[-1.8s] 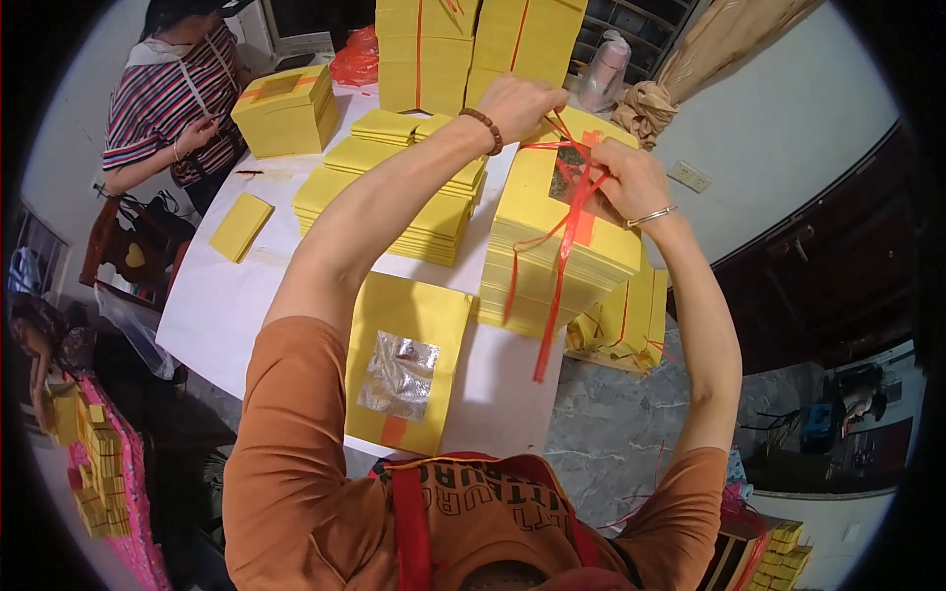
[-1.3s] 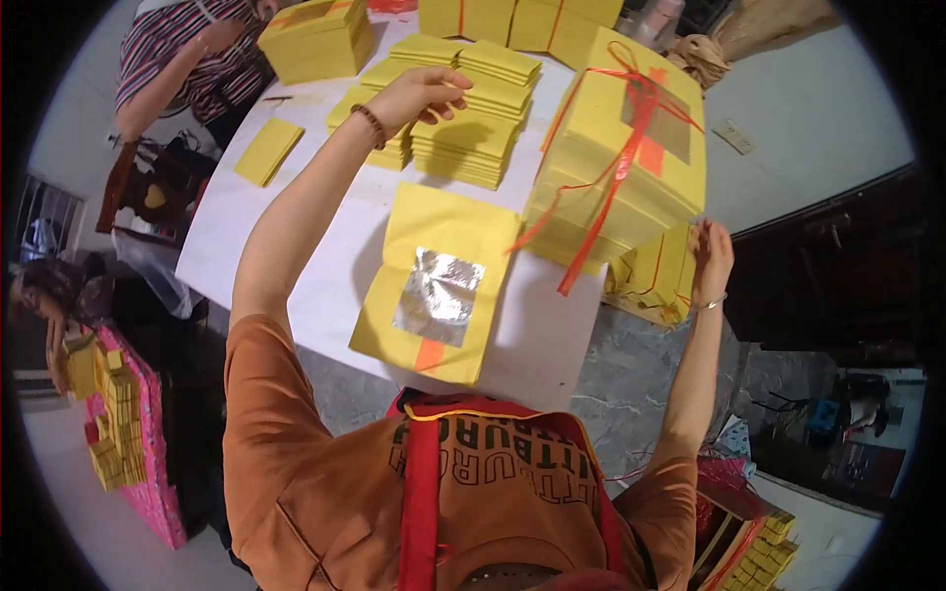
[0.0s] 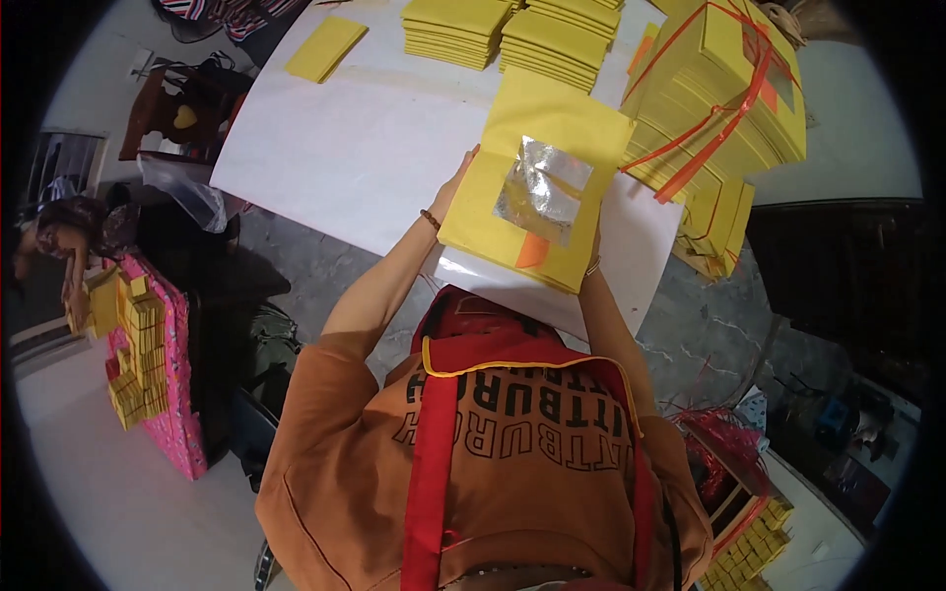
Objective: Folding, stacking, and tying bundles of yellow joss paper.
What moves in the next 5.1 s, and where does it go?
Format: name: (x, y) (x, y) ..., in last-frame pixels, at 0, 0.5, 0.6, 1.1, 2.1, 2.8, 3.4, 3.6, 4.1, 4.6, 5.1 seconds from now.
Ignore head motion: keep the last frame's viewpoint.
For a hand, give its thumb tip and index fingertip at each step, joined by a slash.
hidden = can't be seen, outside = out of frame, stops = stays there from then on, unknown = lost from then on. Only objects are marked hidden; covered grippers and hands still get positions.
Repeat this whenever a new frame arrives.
left hand: (468, 153)/(488, 154) (483, 162)/(502, 158) (487, 164)/(506, 157) (466, 134)/(474, 120) (610, 171)/(630, 148) (590, 153)/(624, 136) (553, 186)/(582, 162) unknown
right hand: (600, 200)/(567, 183) (594, 201)/(566, 186) (591, 207)/(567, 192) (628, 229)/(609, 223) (486, 291)/(475, 246) (491, 294)/(472, 250) (493, 299)/(473, 248) (520, 305)/(529, 239) (574, 262)/(559, 236) (606, 252)/(563, 244) (574, 274)/(566, 238)

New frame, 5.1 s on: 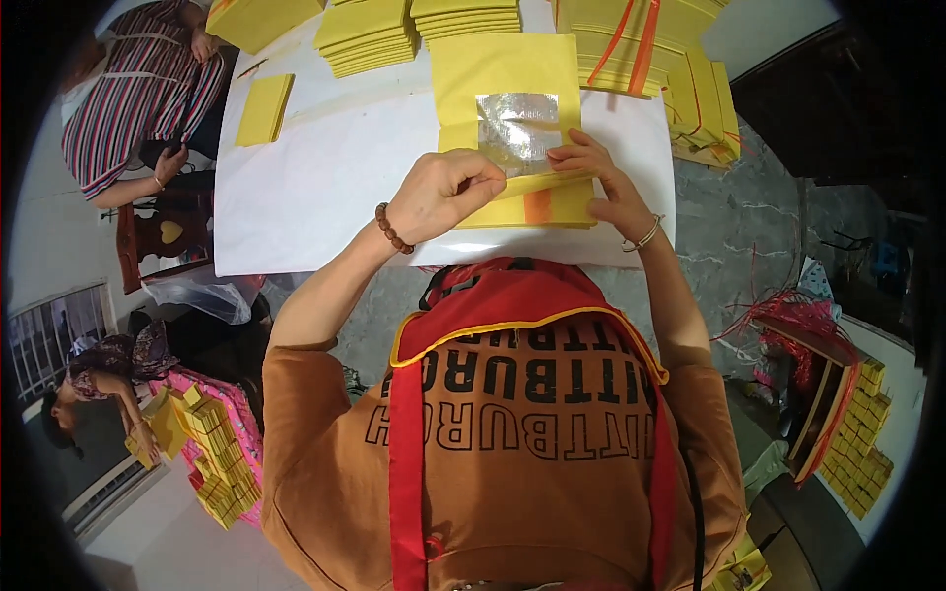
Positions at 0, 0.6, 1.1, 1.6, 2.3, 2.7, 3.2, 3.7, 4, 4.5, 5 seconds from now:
small batch of yellow joss sheets: (513, 130) (515, 129) (514, 128) (513, 128) (512, 127) (510, 127) (513, 129) (513, 128) (516, 129) (515, 153) (510, 180)
left hand: (498, 186)/(494, 185) (496, 183)/(495, 188) (493, 183)/(493, 190) (514, 196)/(505, 184) (499, 177)/(497, 186) (500, 178)/(502, 185) (500, 178)/(500, 186) (500, 181)/(506, 185) (444, 247)/(489, 135) (459, 202)/(490, 183) (461, 243)/(476, 218)
right hand: (580, 199)/(558, 169) (567, 217)/(556, 165) (566, 215)/(556, 166) (569, 197)/(558, 166) (567, 190)/(565, 147) unknown

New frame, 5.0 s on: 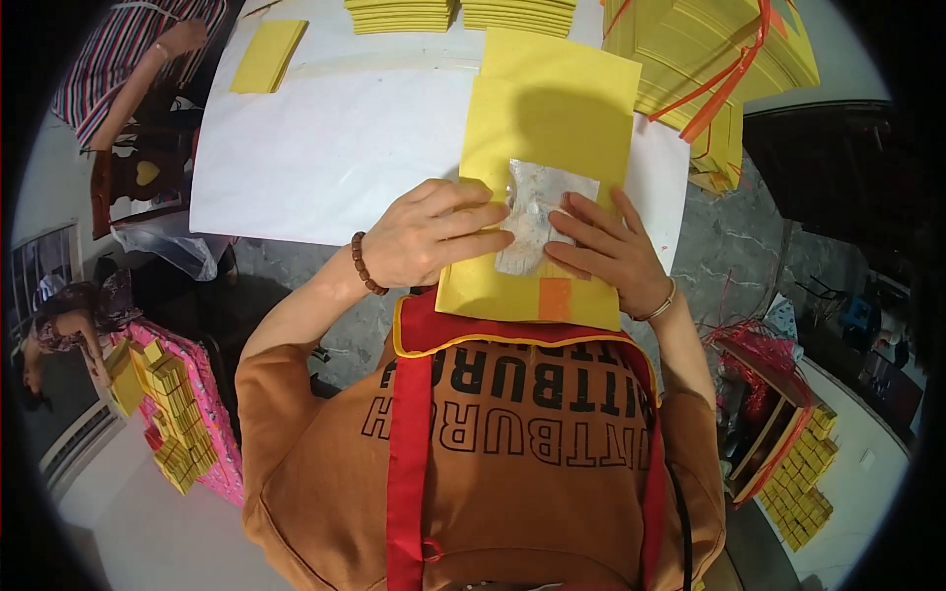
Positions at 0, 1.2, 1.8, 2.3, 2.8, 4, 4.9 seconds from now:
small batch of yellow joss sheets: (542, 199) (551, 144) (548, 147) (554, 145) (576, 169) (566, 168) (387, 108)
left hand: (480, 257)/(501, 235) (494, 152)/(490, 121) (491, 163)/(453, 99) (563, 184)/(592, 137) (534, 187)/(565, 139) (504, 198)/(538, 138) (385, 135)/(398, 102)
right hand: (573, 274)/(554, 247) (582, 188)/(594, 147) (580, 192)/(591, 152) (582, 188)/(593, 149) (511, 205)/(528, 146) (535, 183)/(568, 119) (657, 181)/(666, 141)

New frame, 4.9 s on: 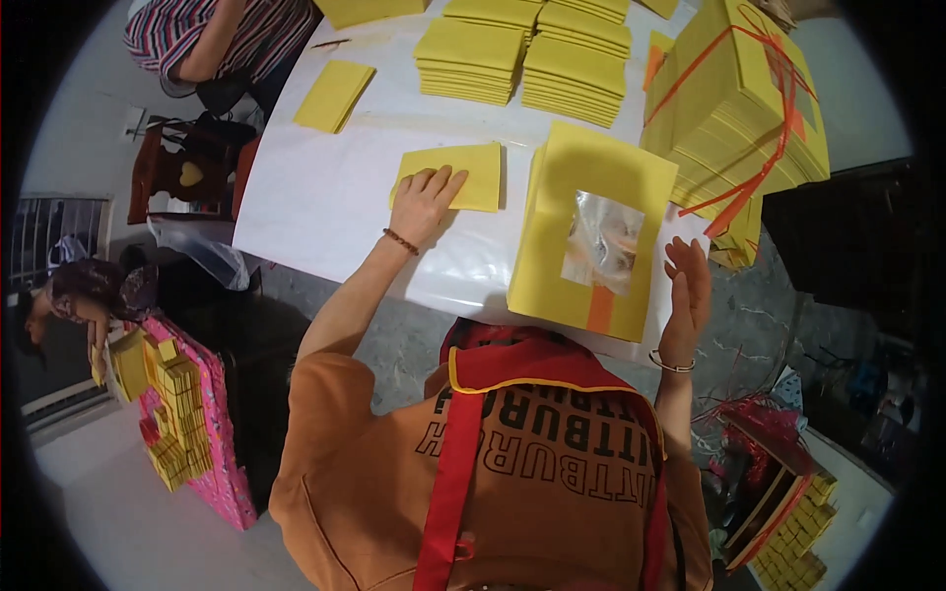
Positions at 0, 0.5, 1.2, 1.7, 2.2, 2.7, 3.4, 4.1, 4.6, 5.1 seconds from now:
small batch of yellow joss sheets: hidden hidden hidden (599, 244) (599, 241) (598, 236) (598, 236) (601, 237) (599, 237) (594, 278)
left hand: (443, 200)/(460, 172) (467, 219)/(465, 190) (525, 261)/(537, 235) (563, 309)/(572, 300) (562, 286)/(559, 281) (558, 281)/(555, 279) (557, 330)/(587, 304) (567, 301)/(577, 293) (542, 288)/(578, 249) (536, 323)/(570, 319)
right hand: (680, 275)/(691, 239) (662, 286)/(662, 264) (632, 300)/(628, 283) (634, 289)/(623, 285) (651, 305)/(630, 281) (622, 310)/(626, 271) (630, 287)/(627, 269) (637, 294)/(635, 272) (624, 299)/(633, 285) (606, 343)/(603, 314)

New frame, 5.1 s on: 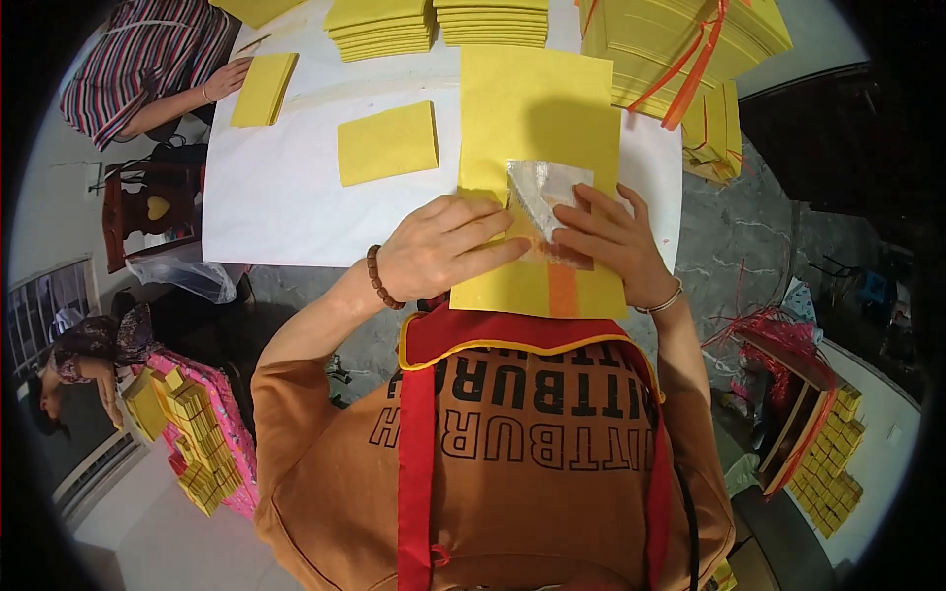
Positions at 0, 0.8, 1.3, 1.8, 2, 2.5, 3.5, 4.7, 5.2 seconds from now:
small batch of yellow joss sheets: (540, 192) (538, 193) (543, 185) (537, 172) (531, 180) (532, 176) (527, 171) stops
left hand: (483, 254)/(519, 241) (484, 251)/(500, 233) (494, 212)/(492, 200) (482, 190)/(461, 129) (476, 210)/(484, 167) (477, 194)/(483, 157) (532, 241)/(555, 173) (488, 235)/(515, 183) (485, 238)/(516, 186)
right hand: (575, 264)/(562, 231) (596, 266)/(561, 242) (592, 230)/(584, 188) (593, 205)/(605, 153) (588, 211)/(582, 180) (584, 203)/(581, 174) (562, 201)/(557, 168) (501, 259)/(497, 218) (543, 278)/(539, 229)

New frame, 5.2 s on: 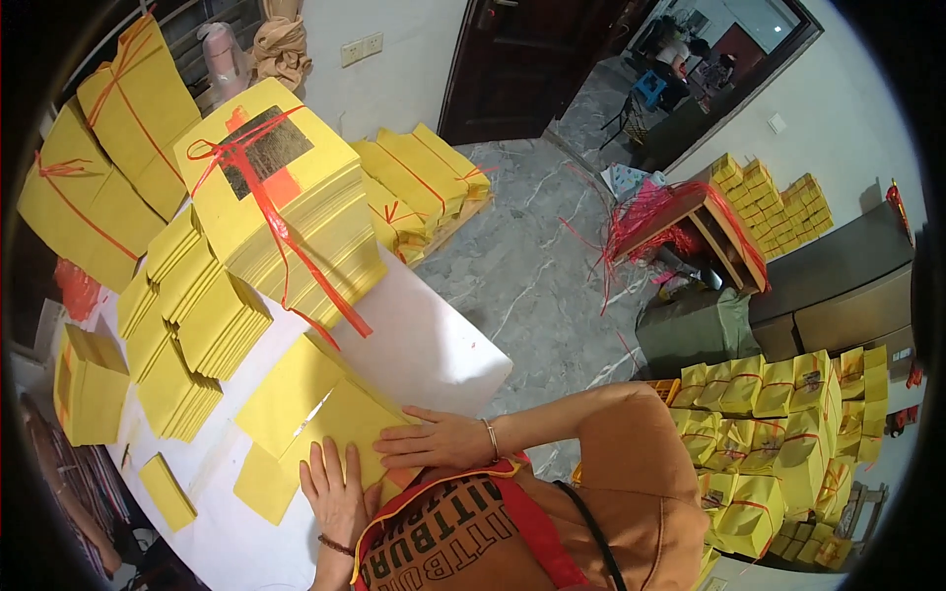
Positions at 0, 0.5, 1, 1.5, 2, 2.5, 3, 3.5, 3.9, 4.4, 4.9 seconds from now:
small batch of yellow joss sheets: (346, 437) (343, 438) (342, 437) (337, 435) (234, 452) (244, 506) (262, 484) (267, 475) (270, 480) (262, 475) (267, 481)
left hand: (373, 489)/(351, 450) (373, 489)/(363, 452) (370, 487)/(359, 451) (364, 472)/(352, 439) (249, 500)/(230, 471) (252, 526)/(242, 512) (279, 505)/(263, 482) (290, 493)/(273, 469) (299, 499)/(283, 480) (290, 486)/(272, 472) (306, 476)/(298, 453)
right hand: (426, 478)/(388, 462) (425, 473)/(383, 445) (382, 474)/(341, 435) (378, 472)/(336, 430) (395, 474)/(344, 435) (408, 479)/(362, 455) unknown

